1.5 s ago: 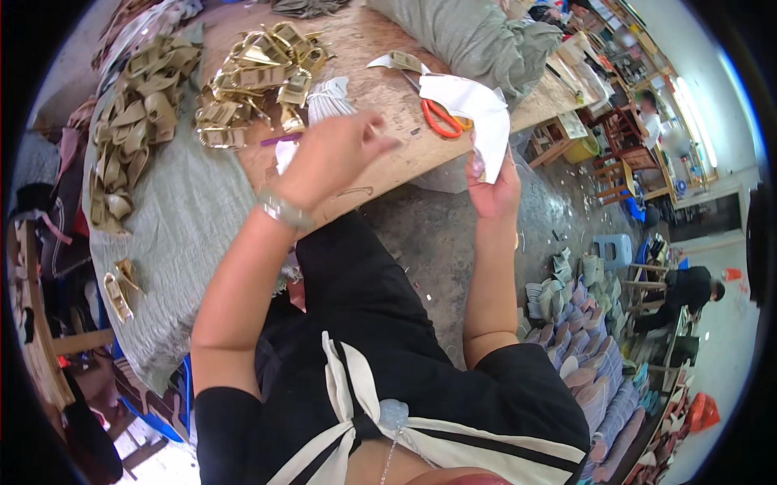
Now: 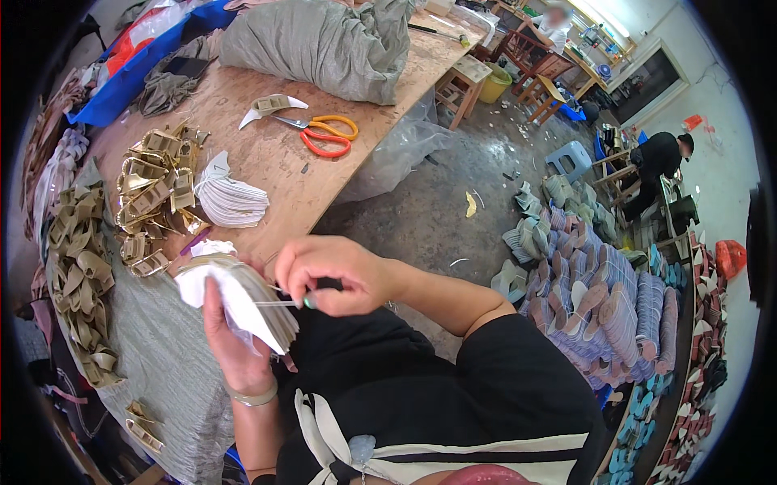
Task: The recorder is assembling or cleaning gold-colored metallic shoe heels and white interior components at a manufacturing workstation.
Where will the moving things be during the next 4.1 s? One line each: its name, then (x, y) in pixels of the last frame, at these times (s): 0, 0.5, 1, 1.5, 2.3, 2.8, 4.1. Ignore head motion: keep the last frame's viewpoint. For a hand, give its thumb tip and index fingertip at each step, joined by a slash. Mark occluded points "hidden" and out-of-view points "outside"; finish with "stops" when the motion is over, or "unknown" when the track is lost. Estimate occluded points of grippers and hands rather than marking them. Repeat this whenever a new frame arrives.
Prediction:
stack of white and gold shoe pieces: (240, 298) (186, 285) (207, 275) (196, 291) (201, 284) (218, 331) (218, 346)
thin white rubber band: (274, 303) (260, 312) (282, 265) (271, 211) (263, 128) stops
left hand: (206, 280)/(231, 258) (152, 291)/(158, 255) (182, 274)/(196, 232) (154, 293)/(168, 250) (190, 281)/(201, 254) (215, 334)/(216, 273) (215, 336)/(224, 321)
right hand: (309, 295)/(303, 293) (300, 334)/(306, 326) (308, 269)/(303, 266) (321, 254)/(315, 251) (224, 280)/(198, 238) (240, 350)/(212, 315) (195, 277)/(190, 271)

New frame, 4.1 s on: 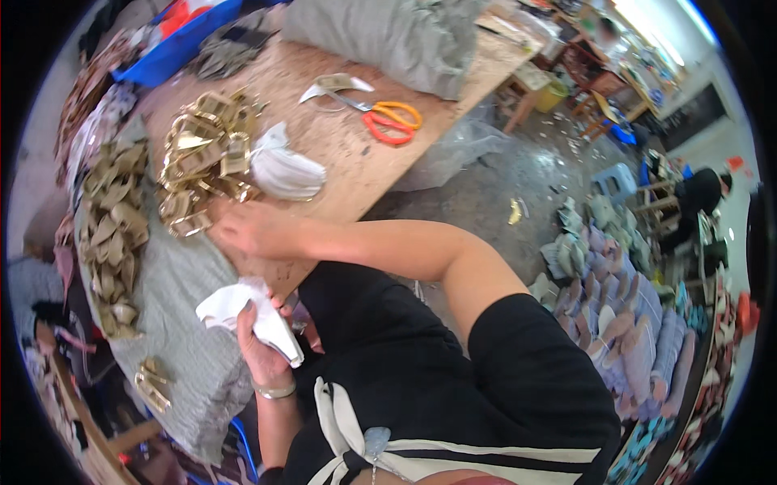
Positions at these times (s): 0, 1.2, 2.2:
stack of white and gold shoe pieces: (251, 315) (273, 251) (307, 293)
left hand: (250, 304)/(261, 291) (278, 241)/(281, 222) (323, 291)/(345, 285)
right hand: (238, 243)/(233, 236) (303, 222)/(294, 216) (365, 281)/(328, 278)

